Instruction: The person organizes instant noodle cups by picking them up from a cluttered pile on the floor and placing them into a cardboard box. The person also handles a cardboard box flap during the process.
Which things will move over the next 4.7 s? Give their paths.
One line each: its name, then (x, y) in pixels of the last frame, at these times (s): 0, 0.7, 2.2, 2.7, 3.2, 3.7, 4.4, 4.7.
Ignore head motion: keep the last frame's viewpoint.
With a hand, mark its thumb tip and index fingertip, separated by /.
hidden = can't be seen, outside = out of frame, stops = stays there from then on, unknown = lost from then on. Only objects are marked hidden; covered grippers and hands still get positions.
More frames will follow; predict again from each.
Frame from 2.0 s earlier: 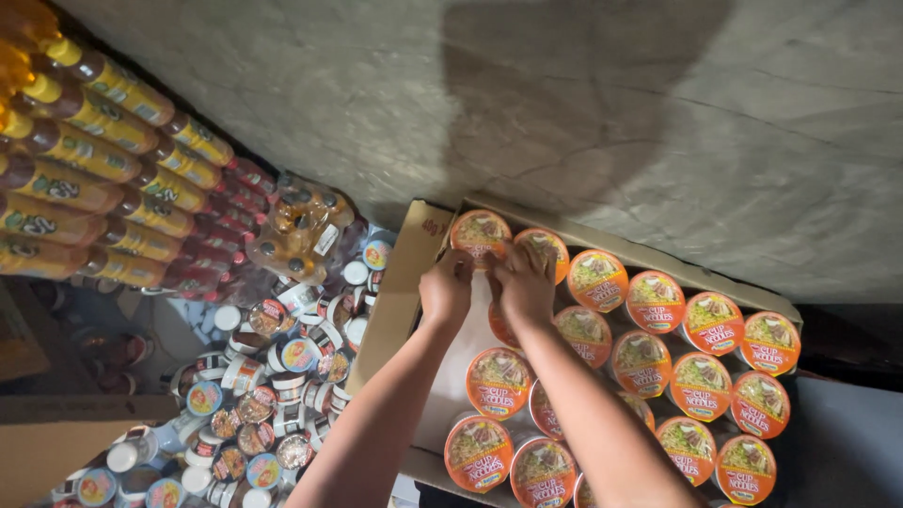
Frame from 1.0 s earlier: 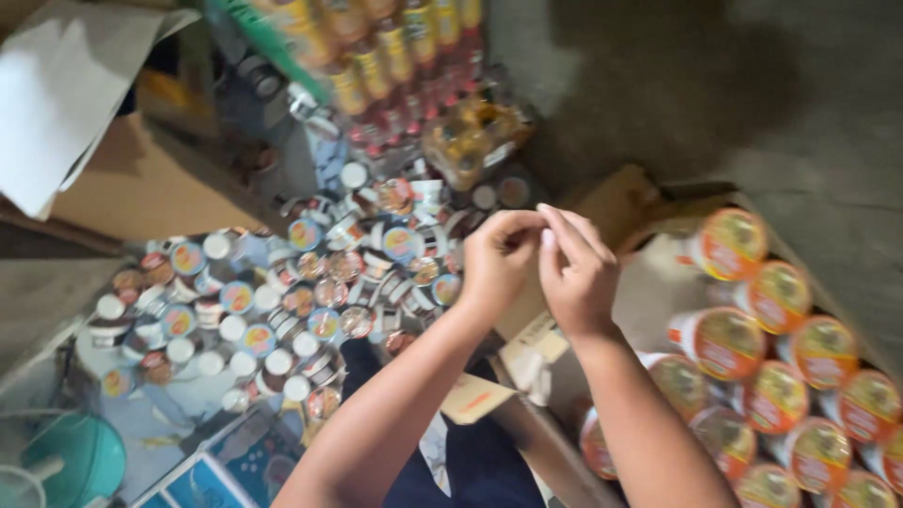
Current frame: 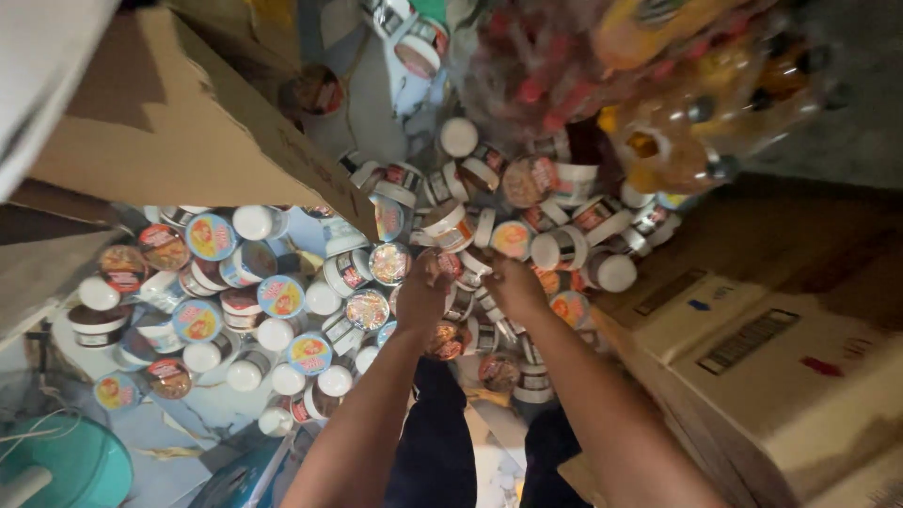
orange-lid noodle cup: (447, 226) (466, 228) hidden hidden hidden outside outside outside
left hand: (447, 273)/(433, 252) (457, 259)/(457, 244) unknown
right hand: (481, 278)/(491, 267) (481, 240)/(491, 235) unknown

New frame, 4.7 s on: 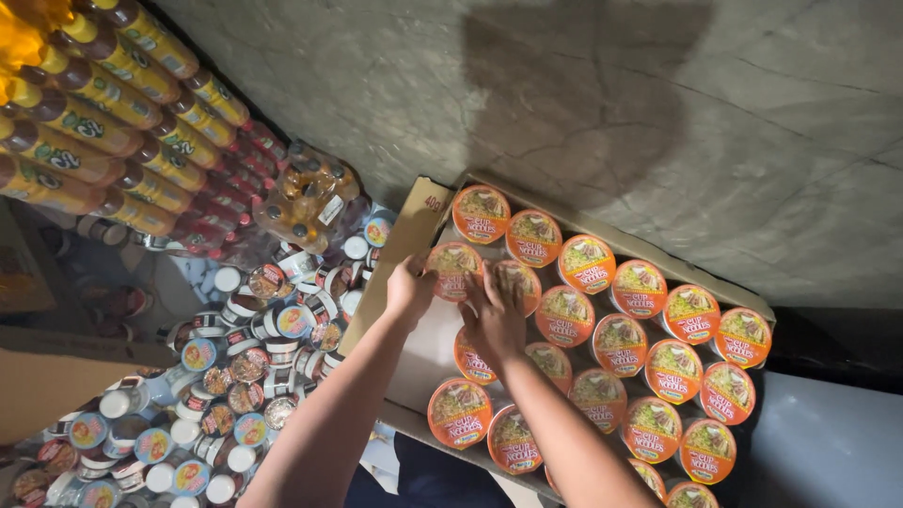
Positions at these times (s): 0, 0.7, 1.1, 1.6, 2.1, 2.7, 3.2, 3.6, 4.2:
small blue-lid noodle cup: hidden hidden hidden hidden (200, 494) (200, 494) (200, 494) (200, 494) (225, 489)
left hand: (434, 273)/(431, 252) (433, 275)/(431, 252) (423, 285)/(423, 265) (289, 335)/(293, 321) (148, 448)/(156, 441) (189, 498)/(189, 490) (197, 490)/(171, 488) (226, 465)/(183, 475) outside/(225, 500)
right hand: (462, 304)/(466, 273) (458, 301)/(470, 265) (456, 305)/(470, 268) (281, 351)/(272, 328) (105, 469)/(91, 459) (203, 488)/(201, 470) (243, 462)/(231, 448) (267, 471)/(251, 462) (277, 428)/(273, 413)

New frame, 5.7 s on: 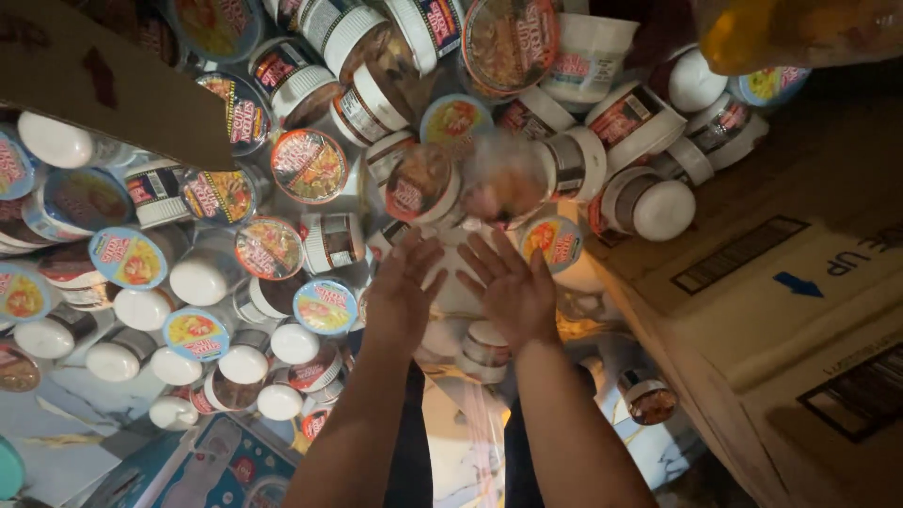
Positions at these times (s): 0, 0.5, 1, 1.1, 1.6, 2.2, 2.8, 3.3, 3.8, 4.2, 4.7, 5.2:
large red-lid noodle cup: (508, 42) (508, 42) (508, 42) (508, 42) (508, 42) outside outside stops
large blue-lid noodle cup: (590, 59) (590, 59) (590, 59) (590, 59) (590, 59) (550, 46) (498, 29) (494, 48) stops
small blue-lid noodle cup: (325, 306) (325, 306) (325, 306) (325, 306) (325, 306) (325, 306) (325, 306) (325, 306) (325, 306) (396, 265) (396, 263) (437, 231)
white noodle cup with dark label: (487, 349) (497, 334) (441, 294) (436, 263) hidden hidden hidden hidden hidden hidden hidden hidden
small red-lid noodle cup: hidden hidden hidden hidden hidden hidden hidden hidden (329, 344) (337, 392) (355, 385) (357, 307)
left hand: (394, 255)/(415, 233) (403, 329)/(402, 322) (432, 288)/(418, 265) (445, 279)/(413, 234) (444, 81)/(416, 37) (591, 3)/outside outside (444, 25)/(438, 23) (299, 345)/(270, 358) (295, 365)/(310, 359) (329, 377)/(342, 371) (338, 304)/(342, 289)
right hand: (539, 251)/(497, 232) (481, 302)/(507, 291) (465, 283)/(455, 287) (472, 264)/(456, 277) (643, 72)/(723, 40) (566, 72)/(619, 38) (637, 61)/(639, 60) (589, 65)/(585, 58) (382, 272)/(376, 244) (341, 317)/(308, 313) (320, 297)/(292, 293) (359, 296)/(317, 256)

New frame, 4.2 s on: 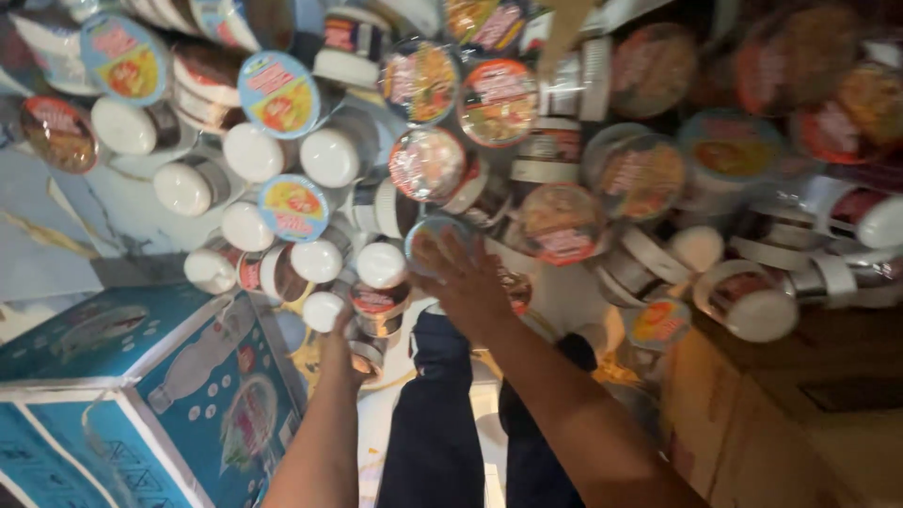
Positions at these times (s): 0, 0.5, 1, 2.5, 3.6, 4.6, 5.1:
small blue-lid noodle cup: (435, 243) (439, 243) (504, 240) hidden (524, 98) stops
small red-lid noodle cup: (367, 346) (379, 345) (439, 283) hidden hidden hidden hidden
left hand: (347, 303)/(352, 300) (366, 328)/(372, 325) (435, 276)/(437, 260) (367, 229)/(314, 157) (243, 241)/(219, 241) (511, 292)/(517, 227) (607, 18)/outside
right hand: (436, 290)/(410, 271) (423, 261)/(400, 243) (470, 282)/(461, 229) (412, 248)/(373, 187) (335, 300)/(353, 249) (539, 260)/(575, 231) (673, 205)/(727, 159)

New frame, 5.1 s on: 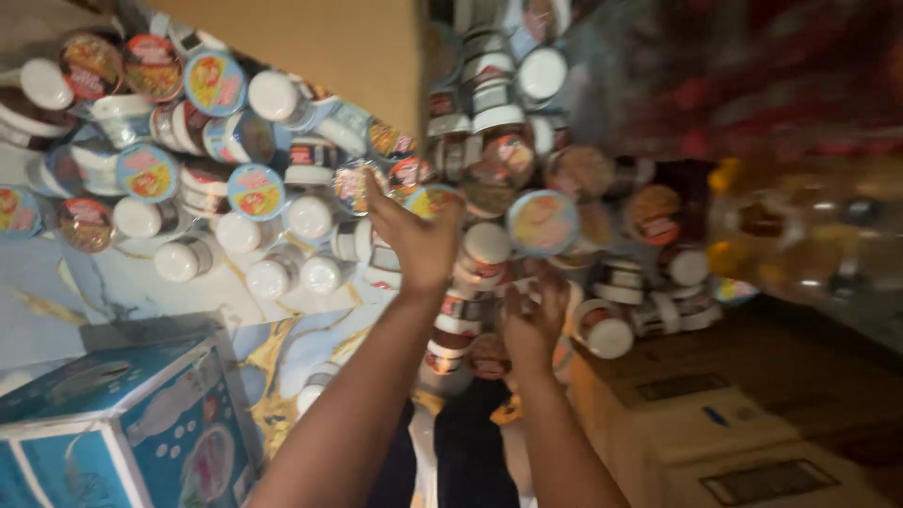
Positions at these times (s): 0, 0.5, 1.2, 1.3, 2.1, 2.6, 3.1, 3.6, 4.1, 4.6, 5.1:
orange-lid noodle cup: hidden hidden hidden hidden (237, 3) (237, 3) (282, 4) (332, 5) (387, 6) (418, 34) (471, 5)
large cardboard box with printed flap: (325, 49) (278, 3) outside outside outside outside outside outside outside outside outside
left hand: (452, 201)/(370, 174) (358, 149)/(347, 144) (236, 67)/(247, 77) (232, 71)/(243, 74) (298, 35)/(245, 0) (338, 30)/(308, 9) outside (307, 11)/outside outside (388, 2)/outside outside
right hand: (511, 291)/(532, 266) (471, 228)/(474, 197) (319, 147)/(328, 87) (302, 147)/(291, 123) (373, 63)/(359, 29) outside outside outside outside (422, 28)/outside outside

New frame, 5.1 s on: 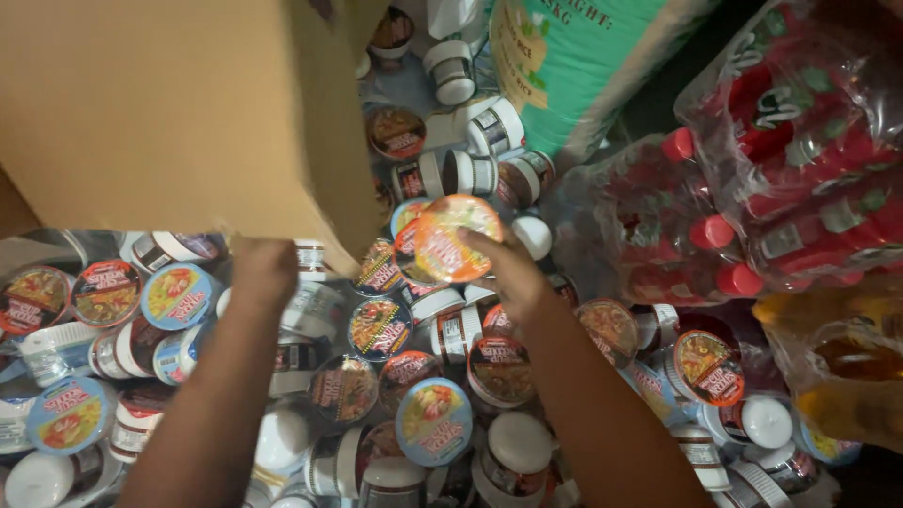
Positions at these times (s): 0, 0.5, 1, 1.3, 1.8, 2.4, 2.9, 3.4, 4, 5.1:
orange-lid noodle cup: (456, 238) (447, 242) (446, 238) (447, 240) (455, 235) (492, 229) (525, 295) outside hidden hidden
large cardboard box with printed flap: (198, 120) (202, 116) (199, 122) (192, 109) (195, 117) (255, 122) stops
left hand: (294, 217)/(290, 192) (298, 177)/(299, 168) (336, 191)/(329, 167) (346, 178)/(327, 167) (344, 181)/(340, 172) (439, 250)/(430, 243) (407, 334)/(407, 326) (787, 467)/(650, 343) unknown
right hand: (470, 232)/(470, 220) (452, 239)/(456, 227) (447, 236)/(451, 225) (445, 236)/(446, 219) (458, 231)/(461, 227) (498, 227)/(492, 232) (513, 301)/(506, 283) (886, 443)/(765, 411) unknown

